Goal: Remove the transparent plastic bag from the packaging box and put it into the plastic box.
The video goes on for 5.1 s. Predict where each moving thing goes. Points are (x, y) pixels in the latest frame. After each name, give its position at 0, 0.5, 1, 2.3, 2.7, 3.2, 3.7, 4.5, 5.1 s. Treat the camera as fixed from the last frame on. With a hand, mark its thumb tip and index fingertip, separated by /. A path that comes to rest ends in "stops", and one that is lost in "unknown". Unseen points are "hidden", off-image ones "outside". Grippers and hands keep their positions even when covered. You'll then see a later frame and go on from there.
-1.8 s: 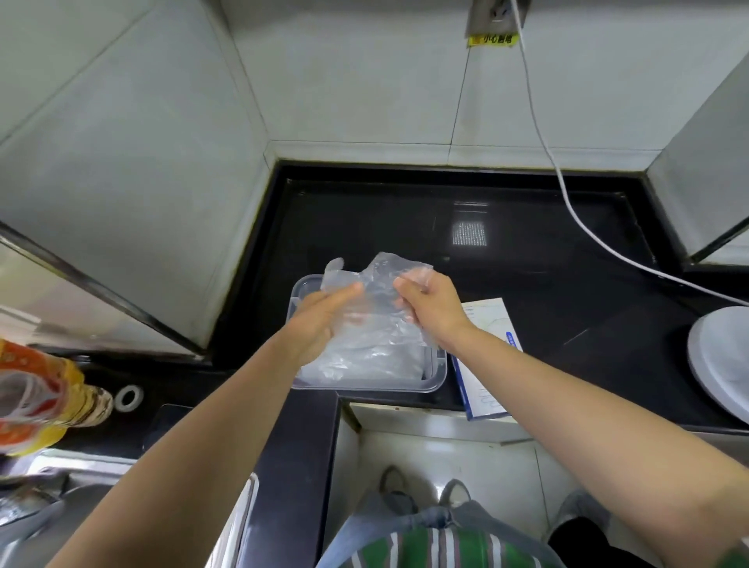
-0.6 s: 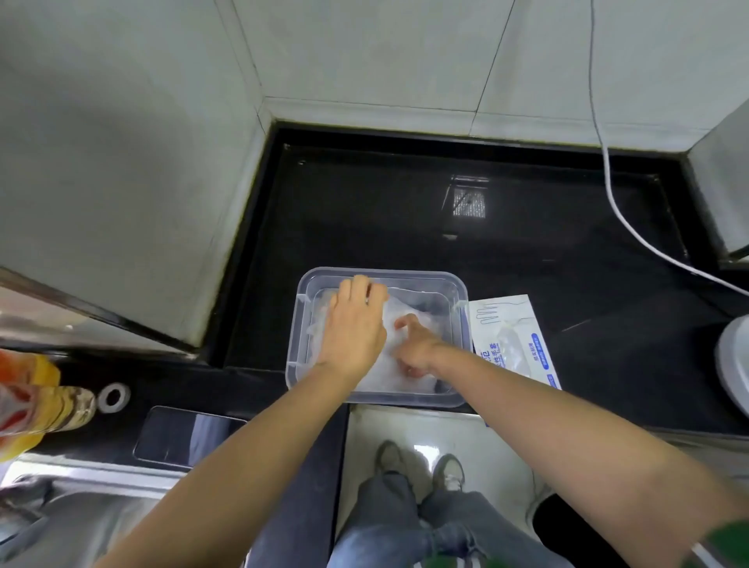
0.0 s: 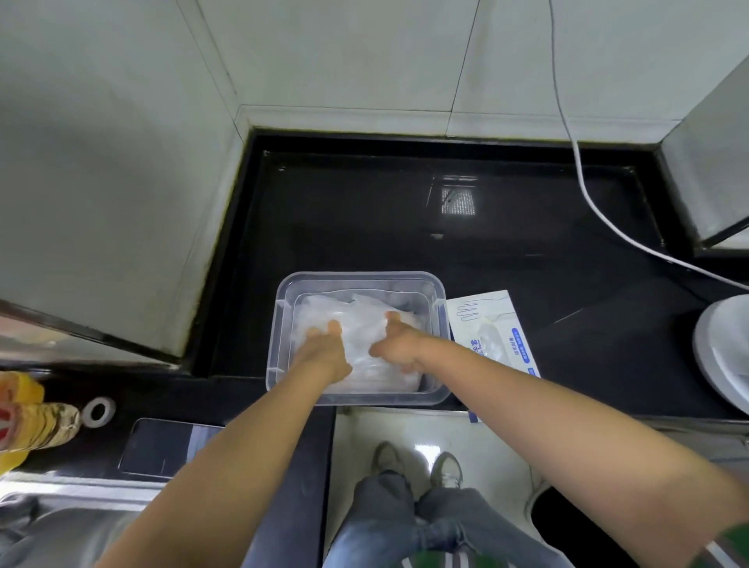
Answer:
transparent plastic bag: hidden hidden (489, 343) (523, 322) (538, 324) (459, 304) (396, 309) (360, 327) (361, 335)
left hand: (344, 365)/(335, 328) (444, 315)/(443, 320) (488, 392)/(470, 348) (507, 385)/(476, 341) (566, 288)/(533, 312) (432, 269)/(439, 290) (358, 276)/(368, 292) (315, 290)/(314, 293) (334, 321)/(332, 291)
right hand: (371, 348)/(382, 318) (495, 341)/(484, 330) (494, 360)/(497, 366) (548, 288)/(550, 294) (545, 302)/(547, 303) (515, 283)/(515, 273) (440, 271)/(434, 291) (438, 262)/(434, 249) (380, 357)/(371, 327)

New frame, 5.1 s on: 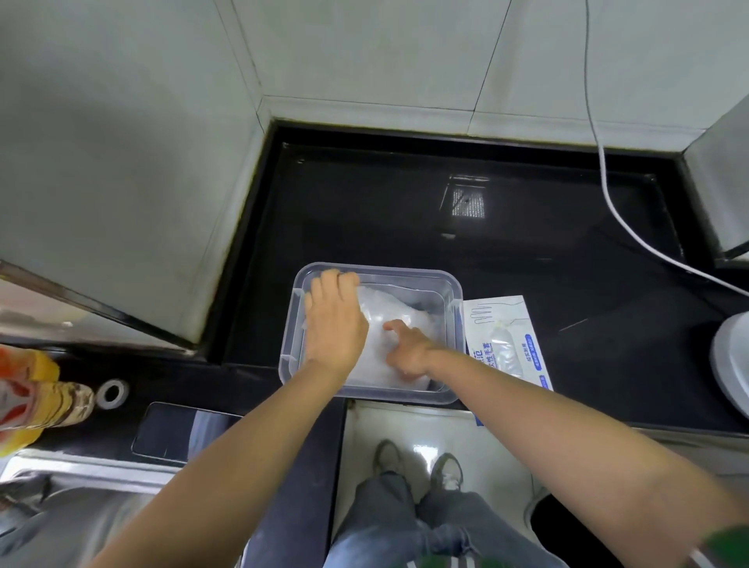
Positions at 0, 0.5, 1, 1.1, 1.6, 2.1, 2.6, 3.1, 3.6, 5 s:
transparent plastic bag: hidden hidden hidden hidden hidden (510, 351) (517, 349) (528, 308) (484, 304) (397, 329)
left hand: (351, 315)/(351, 285) (355, 366)/(348, 318) (377, 309)/(371, 310) (405, 298)/(401, 308) (509, 371)/(498, 346) (499, 387)/(478, 333) (515, 392)/(482, 336) (522, 333)/(527, 333) (450, 276)/(460, 284) (374, 293)/(372, 313)
right hand: (394, 353)/(385, 323) (405, 358)/(398, 319) (432, 280)/(419, 287) (474, 285)/(463, 294) (520, 359)/(513, 363) (513, 356)/(509, 365) (514, 325)/(520, 337) (547, 294)/(552, 287) (499, 304)/(521, 281) (409, 300)/(403, 301)

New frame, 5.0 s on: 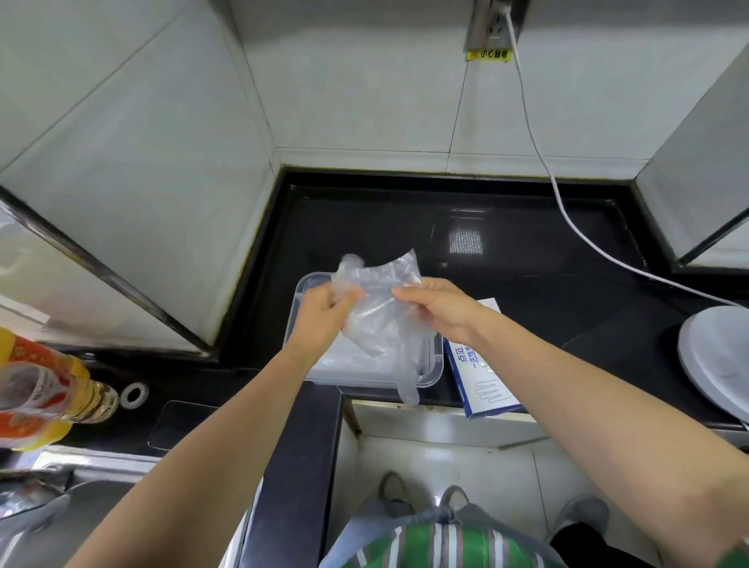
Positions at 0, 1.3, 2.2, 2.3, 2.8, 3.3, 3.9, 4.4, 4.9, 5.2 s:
transparent plastic bag: (379, 314) (363, 335) (368, 332) (373, 342) hidden hidden hidden hidden hidden hidden
transparent plastic bag: hidden hidden hidden hidden hidden (481, 341) (492, 332) (498, 309) (472, 303) (430, 307)
left hand: (361, 287)/(359, 304) (347, 323)/(341, 310) (353, 349)/(349, 309) (353, 330)/(350, 302) (465, 314)/(468, 314) (484, 382)/(459, 330) (480, 383)/(465, 330) (493, 317)/(491, 328) (453, 299)/(460, 303) (398, 288)/(400, 302)
right hand: (390, 292)/(386, 295) (378, 352)/(375, 326) (379, 336)/(386, 316) (387, 304)/(378, 299) (485, 344)/(478, 342) (489, 353)/(495, 360) (484, 308)/(493, 318) (509, 301)/(515, 297) (482, 279)/(474, 286) (457, 280)/(457, 289)

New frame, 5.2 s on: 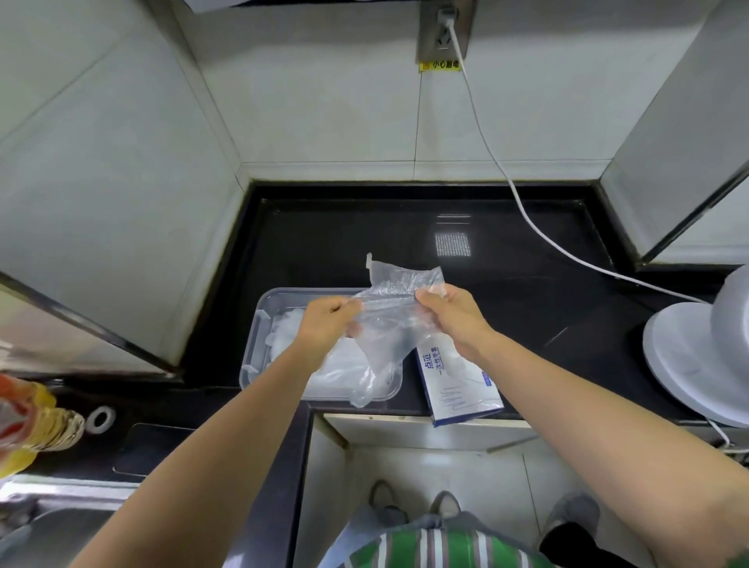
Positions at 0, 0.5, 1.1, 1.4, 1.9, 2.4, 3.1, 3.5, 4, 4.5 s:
transparent plastic bag: (389, 319) (334, 329) (332, 345) (341, 346) (338, 350) hidden hidden hidden hidden hidden
transparent plastic bag: hidden hidden hidden hidden hidden hidden (448, 351) (452, 349) (458, 326) (476, 337)
left hand: (356, 302)/(360, 314) (288, 294)/(290, 310) (320, 331)/(315, 308) (323, 338)/(327, 312) (316, 388)/(315, 341) (329, 326)/(322, 326) (449, 396)/(434, 353) (449, 395)/(435, 351) (451, 391)/(436, 352) (454, 352)/(449, 350)
right hand: (414, 291)/(414, 300) (375, 291)/(375, 310) (340, 349)/(335, 341) (352, 362)/(347, 347) (357, 352)/(365, 334) (386, 287)/(372, 289) (457, 361)/(453, 371) (454, 343)/(458, 342) (471, 307)/(477, 315) (494, 305)/(498, 307)

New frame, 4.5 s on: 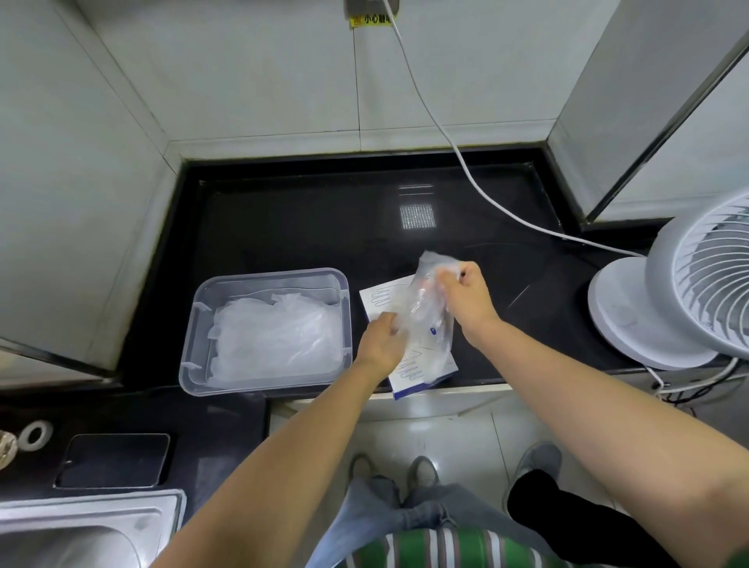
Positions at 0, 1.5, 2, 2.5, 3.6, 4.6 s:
transparent plastic bag: (426, 310) (283, 307) (271, 319) (281, 323) (293, 337) hidden
left hand: (405, 327)/(402, 325) (258, 282)/(265, 285) (243, 285)/(247, 294) (233, 295)/(238, 297) (287, 358)/(281, 316) (365, 318)/(364, 320)
right hand: (441, 276)/(445, 278) (308, 276)/(317, 259) (296, 274)/(301, 290) (322, 255)/(323, 260) (313, 363)/(305, 316) (413, 335)/(408, 342)

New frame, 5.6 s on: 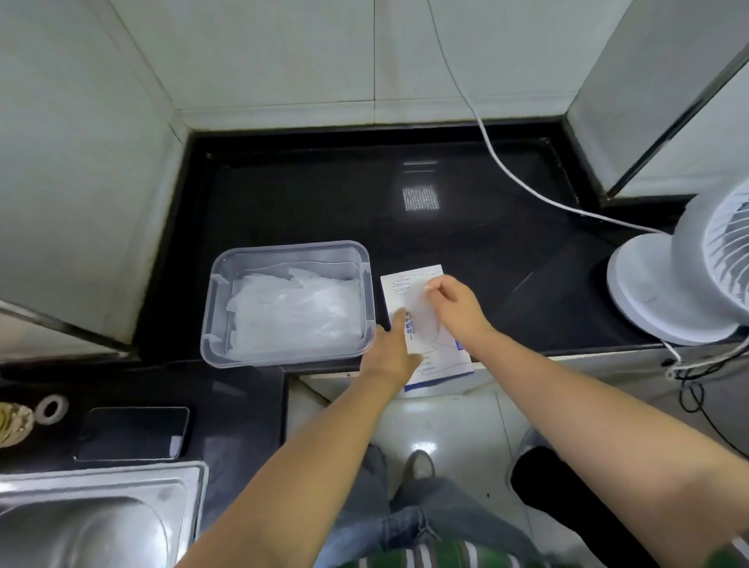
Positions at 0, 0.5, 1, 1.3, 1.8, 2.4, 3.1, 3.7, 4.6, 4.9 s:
transparent plastic bag: (423, 314) (423, 281) (393, 243) (343, 248) (320, 293) (305, 293) (311, 300) (307, 319) hidden hidden
left hand: (418, 352)/(404, 306) (421, 354)/(399, 327) (339, 257)/(349, 270) (323, 256)/(327, 264) (291, 259)/(292, 263) (288, 289)/(280, 286) (285, 286)/(281, 291) (299, 297)/(303, 288) (405, 284)/(410, 283) (414, 338)/(407, 318)
right hand: (432, 290)/(424, 293) (435, 242)/(439, 254) (387, 241)/(381, 239) (345, 256)/(361, 241) (338, 251)/(341, 264) (338, 254)/(338, 267) (327, 245)/(319, 236) (331, 330)/(322, 291) (413, 309)/(416, 316) (420, 319)/(413, 320)

